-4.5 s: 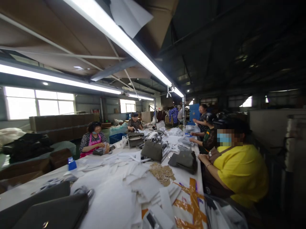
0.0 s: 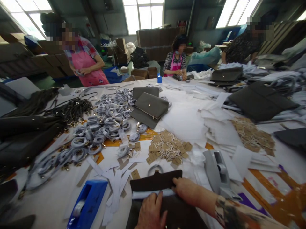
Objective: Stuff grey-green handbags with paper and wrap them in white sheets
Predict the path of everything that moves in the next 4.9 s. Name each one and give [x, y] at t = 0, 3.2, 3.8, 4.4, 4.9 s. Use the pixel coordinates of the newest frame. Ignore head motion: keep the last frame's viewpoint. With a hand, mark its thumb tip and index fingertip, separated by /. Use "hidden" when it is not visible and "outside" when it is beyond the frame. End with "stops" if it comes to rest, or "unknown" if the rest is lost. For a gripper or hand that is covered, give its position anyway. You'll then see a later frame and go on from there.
grey-green handbag with wrapped handle: [162, 202] hidden hidden [158, 191] [158, 191]

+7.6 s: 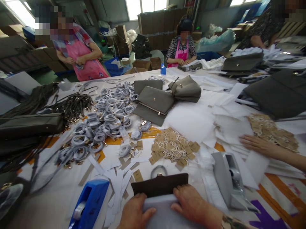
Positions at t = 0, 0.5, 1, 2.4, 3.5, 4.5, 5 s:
grey-green handbag with wrapped handle: [162, 197] [163, 198] [165, 203] [165, 216] [164, 212] stops
white wrapping sheet: [163, 212] [168, 210] [170, 214] [168, 218] [163, 224] [165, 221] [166, 219]
left hand: [152, 209]/[147, 201] [149, 206]/[143, 198] [157, 213]/[159, 201] outside/[168, 207] [146, 205]/[141, 197] [171, 228]/[164, 203] outside/[163, 197]
right hand: [173, 206]/[174, 197] [184, 196]/[185, 189] [183, 194]/[185, 188] outside [174, 208]/[171, 192] [175, 206]/[172, 192] [177, 227]/[170, 224]

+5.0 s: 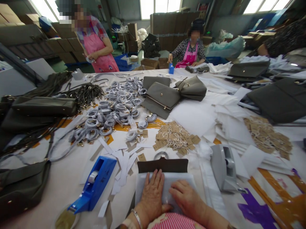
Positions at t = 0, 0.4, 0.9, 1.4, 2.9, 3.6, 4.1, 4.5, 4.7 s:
grey-green handbag with wrapped handle: [164, 186] [164, 187] [164, 187] [164, 187] [165, 186] [165, 186] [164, 185] [166, 192] [165, 193]
white wrapping sheet: [166, 190] [165, 189] [165, 189] [165, 189] [166, 188] [166, 189] [165, 188] [169, 195] [167, 200]
left hand: [171, 209]/[164, 175] [171, 211]/[164, 176] [171, 208]/[164, 176] [167, 204]/[164, 175] [166, 207]/[164, 175] [167, 208]/[164, 176] [167, 210]/[164, 175] [172, 212]/[164, 175] [171, 215]/[165, 180]
right hand: [175, 195]/[169, 193] [172, 199]/[168, 199] [171, 200]/[169, 201] [171, 199]/[172, 207] [171, 205]/[169, 204] [169, 204]/[166, 199] [167, 201]/[167, 197] [163, 168]/[163, 170] [164, 185]/[164, 187]

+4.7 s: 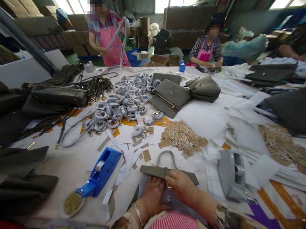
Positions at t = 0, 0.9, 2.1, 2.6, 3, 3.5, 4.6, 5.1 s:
grey-green handbag with wrapped handle: [168, 191] [169, 192] [168, 190] [168, 190] [168, 191] [168, 191] [168, 201] [169, 203]
white wrapping sheet: [170, 197] [168, 200] [168, 198] [168, 198] [168, 198] [169, 199] [168, 203] [169, 203]
left hand: [173, 212]/[169, 178] [162, 202]/[161, 204] [166, 200]/[167, 192] [169, 202]/[170, 192] [167, 202]/[170, 189] [170, 205]/[170, 193] [152, 223]/[163, 200] [155, 211]/[165, 204]
right hand: [168, 182]/[167, 185] [167, 202]/[169, 205] [169, 203]/[167, 197] [172, 201]/[172, 200] [170, 199]/[170, 198] [168, 200]/[167, 200] [185, 226]/[176, 202] [182, 219]/[172, 207]

